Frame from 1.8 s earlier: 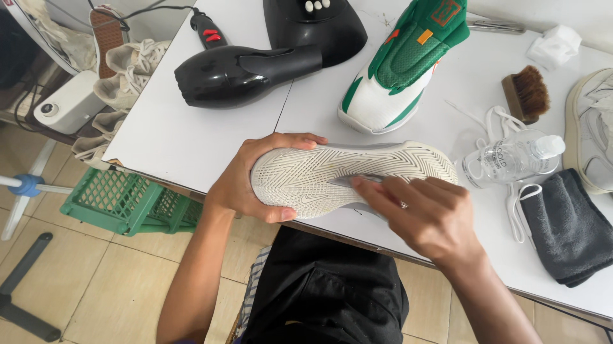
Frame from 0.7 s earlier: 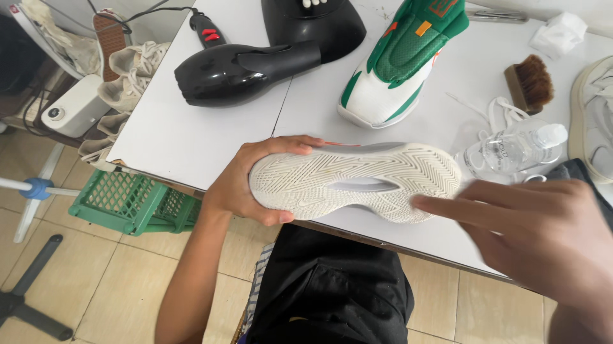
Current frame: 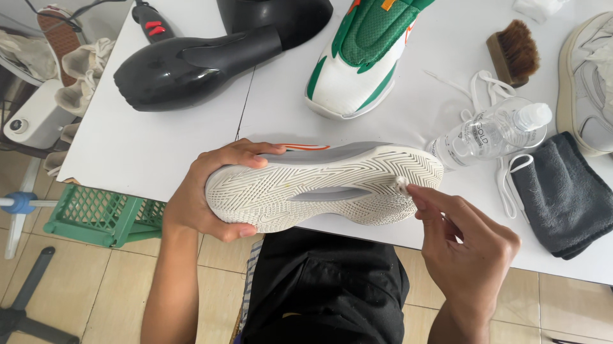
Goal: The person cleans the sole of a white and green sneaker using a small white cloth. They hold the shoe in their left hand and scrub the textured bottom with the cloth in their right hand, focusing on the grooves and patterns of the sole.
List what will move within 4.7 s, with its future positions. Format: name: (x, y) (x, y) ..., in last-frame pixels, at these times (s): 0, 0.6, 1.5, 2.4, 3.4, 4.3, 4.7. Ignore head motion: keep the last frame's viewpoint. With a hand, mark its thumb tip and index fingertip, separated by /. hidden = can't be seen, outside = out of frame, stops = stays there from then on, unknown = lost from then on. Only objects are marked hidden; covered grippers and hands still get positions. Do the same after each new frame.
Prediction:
white and green sneaker: (324, 186) (320, 186) (314, 189) (309, 180) (313, 197) (299, 103) (297, 87)
small white cloth wad: (401, 183) (378, 177) (386, 175) (383, 190) (416, 200) (358, 186) (300, 219)
left hand: (256, 237)/(263, 170) (262, 237)/(270, 172) (257, 240)/(269, 173) (254, 231)/(262, 164) (393, 180)/(412, 120) (248, 137)/outside (244, 131)/(267, 54)
right hand: (430, 198)/(414, 198) (401, 182)/(393, 186) (408, 187)/(402, 182) (422, 189)/(398, 183) (403, 215)/(401, 213) (374, 203)/(371, 201) (334, 221)/(321, 227)

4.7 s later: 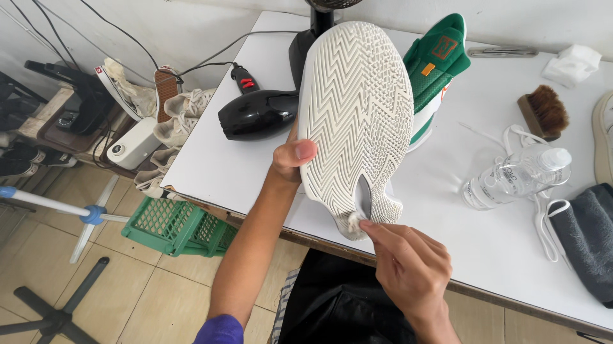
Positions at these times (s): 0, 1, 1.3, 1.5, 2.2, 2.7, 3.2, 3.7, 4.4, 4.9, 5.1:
white and green sneaker: (355, 124) (377, 121) (379, 115) (372, 119) (352, 127) (337, 134) (333, 136) (358, 131) (386, 133) stops
small white cloth wad: (351, 224) (364, 208) (365, 206) (369, 211) (428, 226) (404, 223) (390, 230) (386, 230) (428, 234) (400, 233) (389, 224)
left hand: (313, 153)/(334, 100) (351, 173)/(332, 71) (357, 159)/(354, 58) (349, 156)/(332, 65) (309, 162)/(329, 106) (287, 169)/(310, 122) (284, 177)/(304, 125) (319, 177)/(331, 116) (361, 164)/(357, 54) (361, 119)/(382, 39) (358, 121)/(380, 41)
right hand: (380, 229)/(370, 231) (397, 214)/(382, 217) (414, 221)/(383, 214) (424, 228)/(385, 218) (439, 240)/(435, 241) (416, 237)/(410, 221) (407, 245)/(402, 231) (416, 246)/(404, 242) (441, 248)/(436, 244) (421, 247)/(414, 238) (420, 238)/(399, 234)

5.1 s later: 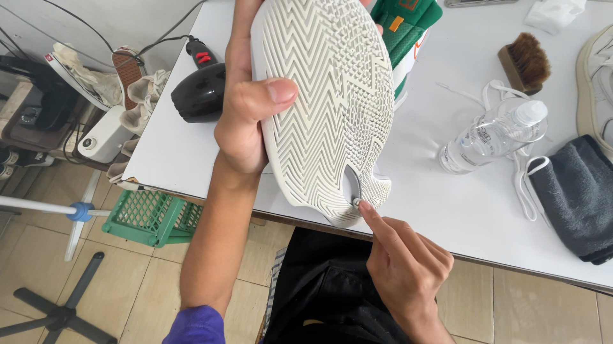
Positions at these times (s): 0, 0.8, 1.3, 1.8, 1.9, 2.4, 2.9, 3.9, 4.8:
white and green sneaker: (324, 107) (303, 98) (324, 89) (322, 92) (321, 88) (330, 91) (340, 85) (320, 106) (284, 137)
small white cloth wad: (356, 203) (346, 208) (349, 184) (352, 175) (350, 176) (354, 187) (361, 163) (353, 188) (382, 211)
left hand: (289, 95)/outside (270, 108)/(283, 14) (294, 97)/(311, 4) (298, 84)/outside (296, 84)/outside (308, 80)/outside (318, 65)/outside (292, 90)/(313, 4) (235, 120)/(251, 38)
right hand: (390, 215)/(366, 213) (368, 216)/(355, 216) (363, 196)/(360, 191) (374, 183)/(358, 186) (370, 184)/(356, 187) (383, 196)/(362, 197) (380, 174)/(366, 172) (380, 199)/(360, 199) (401, 224)/(401, 210)

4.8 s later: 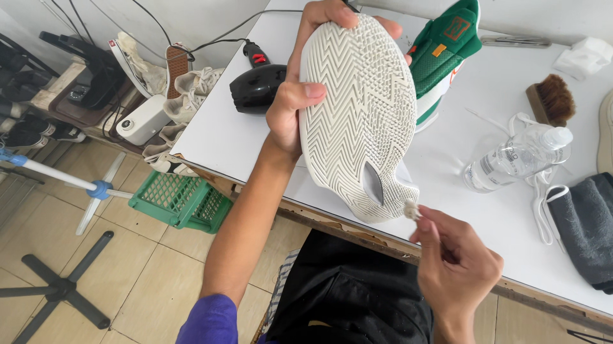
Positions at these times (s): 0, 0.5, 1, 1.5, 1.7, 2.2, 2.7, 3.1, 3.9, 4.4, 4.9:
white and green sneaker: (358, 117) (386, 109) (379, 111) (381, 108) (387, 107) (419, 128) (421, 138) (430, 135) (408, 127) (401, 141) (413, 135)
small white cloth wad: (411, 209) (384, 183) (412, 190) (381, 200) (379, 205) (407, 221) (380, 219) (382, 217) (385, 211) (393, 221) (385, 224)
left hand: (324, 97)/(349, 36) (371, 97)/(390, 30) (360, 108)/(375, 39) (362, 111)/(367, 44) (375, 114)/(378, 47) (391, 140)/(404, 61) (394, 152)/(394, 75) (414, 151)/(413, 71) (395, 134)/(409, 56) (389, 156)/(388, 78) (398, 163)/(413, 84)
right hand: (428, 223)/(429, 210) (406, 199)/(400, 194) (426, 203)/(421, 200) (401, 211)/(397, 207) (407, 215)/(396, 214) (429, 227)/(421, 222) (405, 227)/(397, 224) (399, 221)/(393, 221) (422, 224)/(401, 220) (417, 229)/(409, 226) (416, 245)/(396, 236)

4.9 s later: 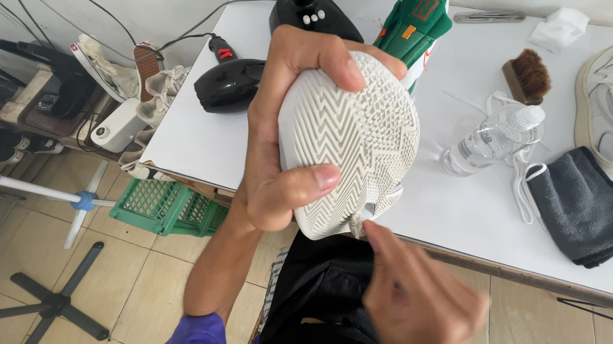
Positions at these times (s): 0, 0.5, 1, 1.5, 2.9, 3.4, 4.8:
white and green sneaker: (350, 143) (323, 149) (330, 153) (302, 161) (305, 156) (296, 158) (285, 164)
small white cloth wad: (356, 226) (364, 223) (355, 227) (412, 220) (344, 227) (346, 231) (338, 238)
left hand: (333, 178)/(347, 85) (303, 171)/(303, 87) (311, 185)/(317, 100) (277, 192)/(285, 111) (287, 190)/(286, 107) (280, 194)/(273, 114) (272, 206)/(272, 133)
right hand: (389, 245)/(367, 237) (385, 232)/(379, 228) (384, 229)/(373, 231) (425, 226)/(420, 226) (368, 223)/(358, 227) (360, 228)/(359, 230) (384, 238)/(355, 241)

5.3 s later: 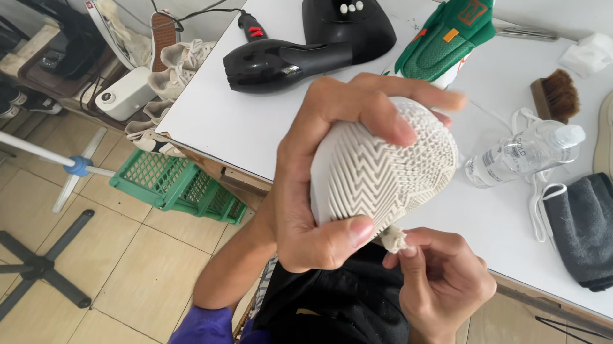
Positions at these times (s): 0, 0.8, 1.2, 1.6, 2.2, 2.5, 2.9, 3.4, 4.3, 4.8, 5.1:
white and green sneaker: (380, 167) (394, 178) (390, 190) (380, 199) (380, 191) (377, 190) (375, 189) (376, 195) (368, 166) (350, 164) (347, 165)
small white cloth wad: (393, 239) (399, 247) (392, 251) (400, 250) (407, 246) (383, 248) (380, 246) (381, 250) (376, 229) (389, 231) (368, 232)
left hand: (369, 216)/(399, 121) (379, 235)/(427, 131) (375, 249)/(417, 139) (364, 243)/(400, 141) (364, 236)/(395, 138) (359, 236)/(390, 139) (358, 236)/(387, 138) (360, 244)/(389, 144) (361, 200)/(378, 94) (331, 189)/(341, 95) (330, 193)/(339, 100)
right hand: (408, 242)/(407, 241) (443, 255)/(421, 253) (409, 272)/(397, 269) (419, 256)/(414, 256) (425, 251)/(423, 251) (405, 249)/(402, 254) (405, 246)/(400, 251) (404, 250)/(401, 253) (415, 232)/(397, 237) (405, 236)/(401, 236) (391, 232)/(387, 233)

